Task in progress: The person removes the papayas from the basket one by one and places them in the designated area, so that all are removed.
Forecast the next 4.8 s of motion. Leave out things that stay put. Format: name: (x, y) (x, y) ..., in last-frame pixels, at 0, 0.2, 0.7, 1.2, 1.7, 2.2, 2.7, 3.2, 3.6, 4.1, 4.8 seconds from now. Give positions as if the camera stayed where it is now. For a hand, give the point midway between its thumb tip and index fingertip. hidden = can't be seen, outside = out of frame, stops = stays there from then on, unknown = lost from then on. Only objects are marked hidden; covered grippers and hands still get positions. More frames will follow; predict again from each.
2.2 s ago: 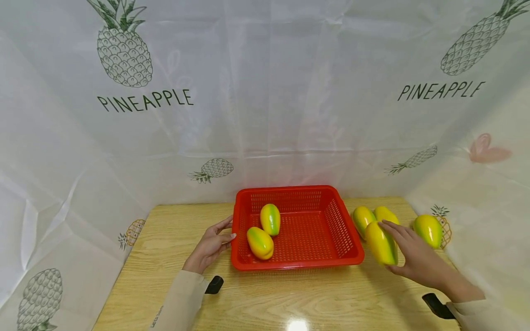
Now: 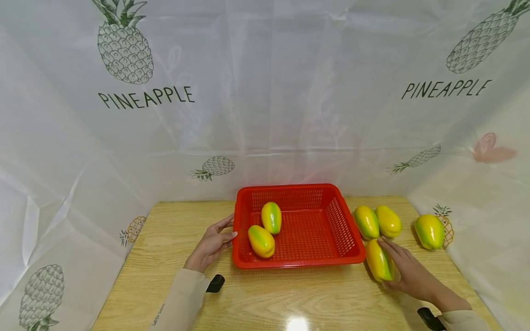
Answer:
right hand: (384, 267) (384, 267) (383, 266) (379, 247) (347, 220) (319, 214) (294, 218) (281, 221) (277, 222) (270, 223) (272, 225)

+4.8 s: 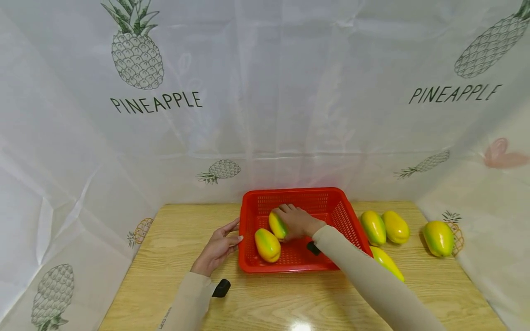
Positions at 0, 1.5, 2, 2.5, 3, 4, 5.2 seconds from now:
yellow-green papaya: (279, 224) (321, 221) (351, 222) (381, 230) (404, 240) (418, 258) (406, 261)
right hand: (277, 228) (321, 226) (354, 228) (384, 237) (409, 246) (420, 265) (412, 267)

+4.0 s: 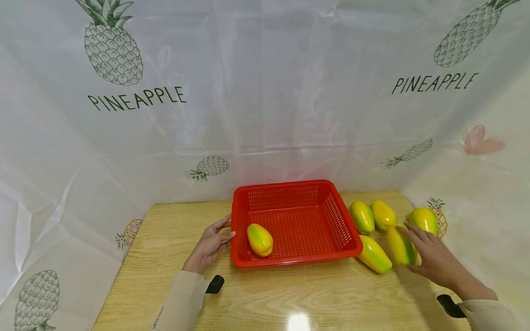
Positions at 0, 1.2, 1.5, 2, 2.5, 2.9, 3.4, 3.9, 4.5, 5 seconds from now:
yellow-green papaya: (402, 245) (390, 248) stops
right hand: (406, 252) (399, 254) (397, 255) (397, 255) (398, 253) (393, 241) (357, 225) (323, 216) (287, 221) (269, 230)

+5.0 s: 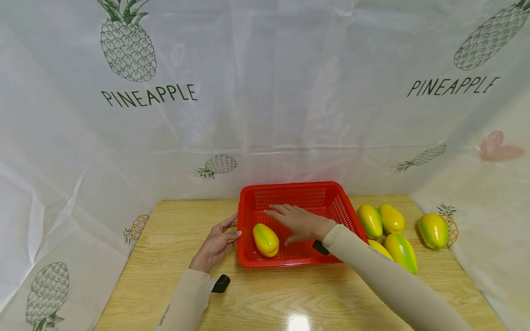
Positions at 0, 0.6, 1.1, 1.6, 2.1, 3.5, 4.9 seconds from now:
yellow-green papaya: (266, 240) (266, 240) (266, 239) (268, 232) (292, 213) (402, 233) (436, 255)
right hand: (276, 231) (264, 242) (265, 248) (268, 241) (292, 220) (404, 240) (438, 261)

